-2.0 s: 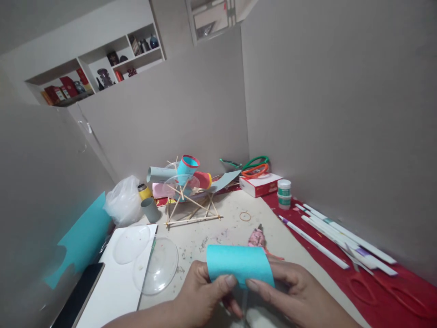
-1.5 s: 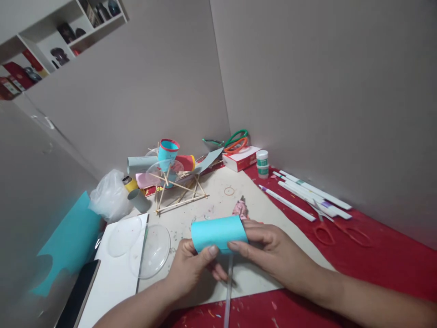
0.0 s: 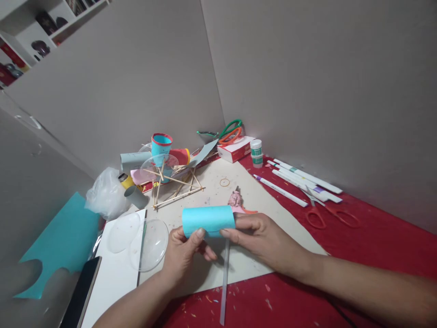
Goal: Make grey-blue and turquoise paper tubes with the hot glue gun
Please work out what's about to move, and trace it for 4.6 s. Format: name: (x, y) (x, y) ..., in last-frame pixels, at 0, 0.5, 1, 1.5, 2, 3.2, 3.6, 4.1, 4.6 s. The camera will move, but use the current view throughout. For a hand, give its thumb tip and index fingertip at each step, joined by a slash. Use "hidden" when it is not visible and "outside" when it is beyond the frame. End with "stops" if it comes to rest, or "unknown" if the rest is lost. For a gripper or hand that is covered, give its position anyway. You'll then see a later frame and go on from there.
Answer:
turquoise paper tube: (208, 220) (211, 221) (217, 224) (213, 253) (182, 209) (190, 211) (187, 210) (184, 207) (192, 212)
left hand: (203, 227)/(207, 241) (200, 236)/(203, 237) (208, 247)/(180, 208) (228, 280)/(205, 226) (190, 214)/(180, 202) (200, 222)/(186, 204) (197, 217)/(185, 206) (186, 208)/(183, 204) (187, 213)/(191, 212)
right hand: (220, 232)/(223, 248) (221, 224)/(213, 228) (224, 206)/(215, 206) (220, 224)/(219, 236) (224, 209)/(230, 217) (228, 204)/(242, 217) (226, 206)/(239, 224) (227, 208)/(237, 219) (229, 206)/(239, 218)

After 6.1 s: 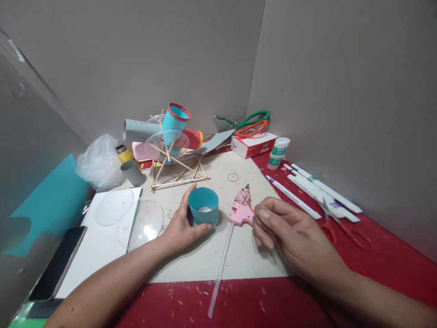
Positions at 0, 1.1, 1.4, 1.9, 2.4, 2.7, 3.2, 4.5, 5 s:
turquoise paper tube: (204, 207) (218, 227) (233, 207) (226, 210) (225, 210) (225, 209) (224, 209) (226, 210) (197, 195)
left hand: (211, 226)/(194, 185) (222, 250)/(207, 199) (187, 201)/(191, 199) (206, 219)/(211, 234) (206, 218)/(218, 225) (210, 225)/(218, 236) (208, 220)/(213, 235) (210, 224)/(214, 233) (191, 203)/(197, 207)
right hand: (258, 207)/(264, 227) (243, 245)/(227, 241) (251, 227)/(244, 226) (249, 223)/(243, 227) (241, 223)/(261, 245) (243, 219)/(251, 231) (243, 220)/(247, 230) (238, 222)/(250, 243) unknown

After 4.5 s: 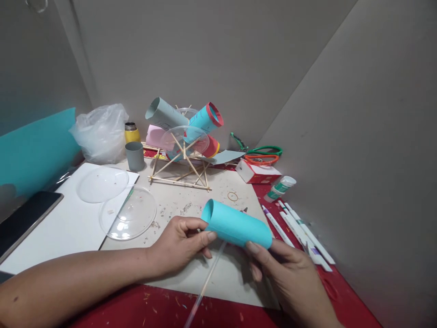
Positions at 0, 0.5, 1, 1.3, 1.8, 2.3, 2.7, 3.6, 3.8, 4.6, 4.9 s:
turquoise paper tube: (236, 225) (208, 200) (203, 199) (205, 198) (202, 192) (207, 187) stops
left hand: (219, 235)/(216, 245) (199, 207)/(201, 212) (200, 215)/(203, 208) (201, 216)/(202, 206) (198, 212)/(198, 202) (242, 298)/(245, 287) (248, 319)/(252, 318) (240, 313)/(245, 319) (236, 303)/(244, 310) (236, 308)/(248, 303) (235, 314)/(240, 313)

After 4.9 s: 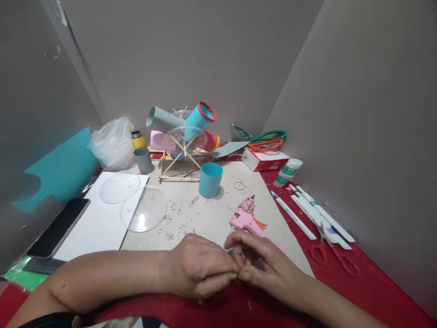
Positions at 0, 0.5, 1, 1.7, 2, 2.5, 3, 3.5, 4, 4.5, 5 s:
turquoise paper tube: (210, 179) (210, 179) (210, 179) (210, 179) (210, 180) (194, 184) (135, 159) (128, 157) (128, 166) stops
clear plastic lid: (144, 210) (144, 210) (144, 210) (144, 210) (144, 210) (144, 210) (144, 210) (144, 210) (144, 210) (159, 212) (174, 215)
clear plastic lid: (120, 188) (120, 188) (120, 188) (120, 188) (120, 188) (120, 188) (120, 188) (120, 188) (120, 188) (120, 188) (138, 203)
left hand: (234, 277)/(240, 278) (231, 274)/(238, 277) (226, 252)/(224, 263) (241, 261)/(245, 255) (209, 191)/(218, 176) (194, 188)/(185, 193) (132, 161)/(128, 166) (130, 158)/(127, 152) (110, 189)/(111, 182) (142, 224)/(137, 205) (121, 210)/(119, 199)
right hand: (237, 272)/(226, 256) (230, 269)/(228, 257) (246, 246)/(247, 257) (246, 229)/(247, 235) (246, 228)/(252, 239) (243, 236)/(243, 245) (244, 238)/(252, 250) (241, 237)/(245, 249) (230, 256)/(232, 261) (230, 264)/(228, 265) (229, 268)/(224, 263)

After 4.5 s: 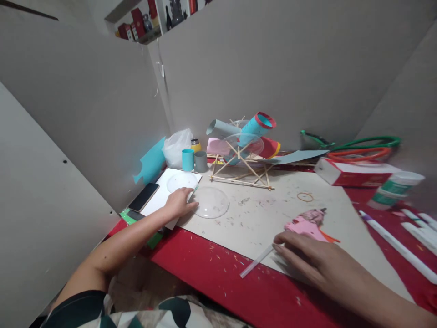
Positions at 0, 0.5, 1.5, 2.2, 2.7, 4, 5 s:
clear plastic lid: (210, 202) (223, 209) (223, 209) (223, 209) (223, 209) hidden hidden
clear plastic lid: (182, 182) (193, 191) (189, 192) (189, 192) (196, 185) hidden hidden
white paper sheet: (169, 190) (169, 190) (169, 190) (163, 197) (172, 189) (160, 221) (205, 207)
black smartphone: (144, 197) (144, 197) (149, 194) (148, 195) (150, 192) hidden (131, 197)
left hand: (197, 204)/(194, 191) (183, 191)/(182, 183) (151, 199)/(147, 188) (151, 201)/(146, 190) (152, 201)/(148, 191) (136, 222)/(144, 223) (178, 212)/(190, 209)
right hand: (278, 248)/(278, 252) (277, 251)/(273, 252) (212, 245)/(210, 242) (176, 221)/(173, 221) (195, 196)/(193, 196) (197, 203)/(203, 204) (215, 165)/(211, 150)

